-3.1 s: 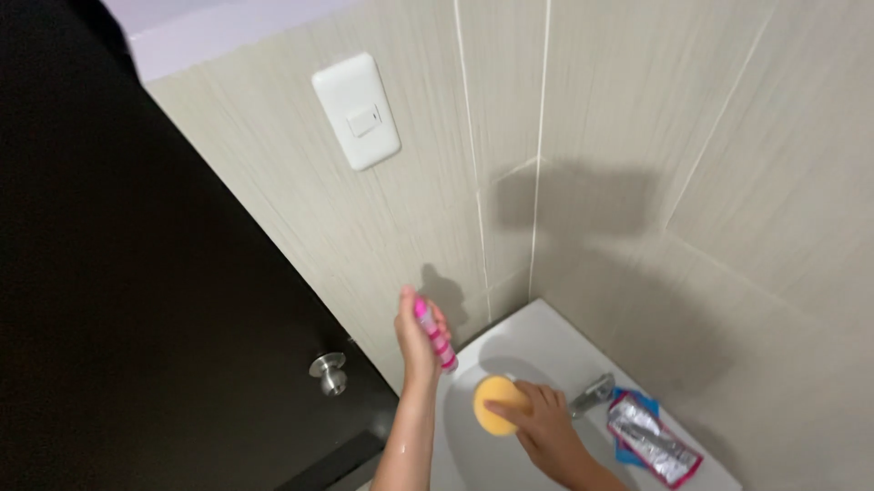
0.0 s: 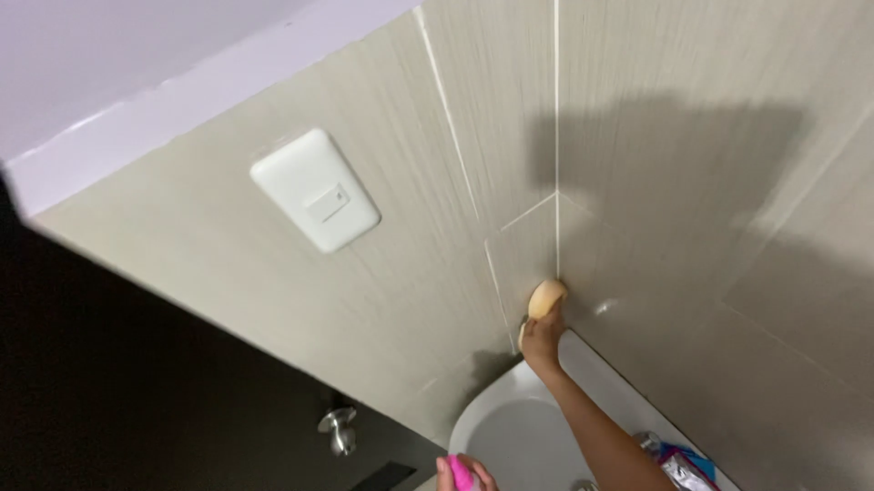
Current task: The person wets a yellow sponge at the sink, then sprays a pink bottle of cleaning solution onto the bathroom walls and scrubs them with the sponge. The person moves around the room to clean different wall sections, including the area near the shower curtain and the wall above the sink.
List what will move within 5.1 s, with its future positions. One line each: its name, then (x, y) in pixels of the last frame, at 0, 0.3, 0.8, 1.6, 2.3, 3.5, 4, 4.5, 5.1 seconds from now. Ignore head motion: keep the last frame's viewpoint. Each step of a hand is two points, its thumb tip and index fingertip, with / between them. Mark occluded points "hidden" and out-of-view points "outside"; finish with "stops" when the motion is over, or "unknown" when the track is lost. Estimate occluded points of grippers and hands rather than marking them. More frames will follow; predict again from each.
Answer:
yellow sponge: (542, 306) (531, 393) outside outside outside (388, 385) (441, 434) outside outside
pink spray bottle: (463, 476) outside outside outside outside outside outside outside outside
left hand: (438, 458)/(478, 481) outside outside (426, 484)/outside outside outside outside (540, 487)/(532, 473) (545, 482)/(536, 480)
right hand: (535, 317)/(561, 291) (541, 393)/(527, 379) outside/(606, 489) outside outside (348, 421)/(344, 415) (466, 452)/(423, 435) (598, 470)/(599, 464) (642, 440)/(627, 425)

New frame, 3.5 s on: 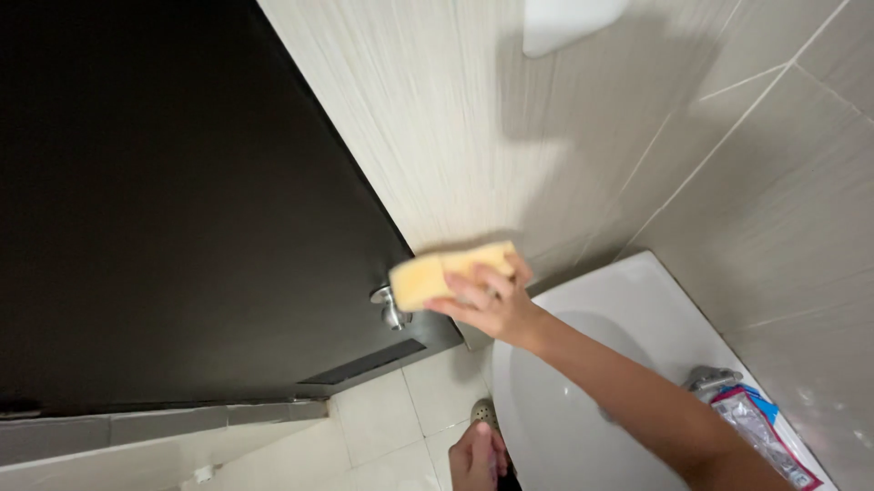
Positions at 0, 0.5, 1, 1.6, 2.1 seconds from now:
yellow sponge: (452, 274) (481, 331) (635, 419) (623, 421) (614, 428)
pink spray bottle: (500, 458) (502, 459) (586, 414) (566, 420) (567, 379)
left hand: (482, 421)/(504, 453) (509, 434)/(488, 406) (597, 404)/(588, 389) (577, 393)/(565, 389) (604, 403)/(597, 375)
right hand: (419, 306)/(426, 300) (516, 355)/(477, 331) (663, 400)/(660, 394) (707, 380)/(692, 362) (629, 415)/(630, 405)

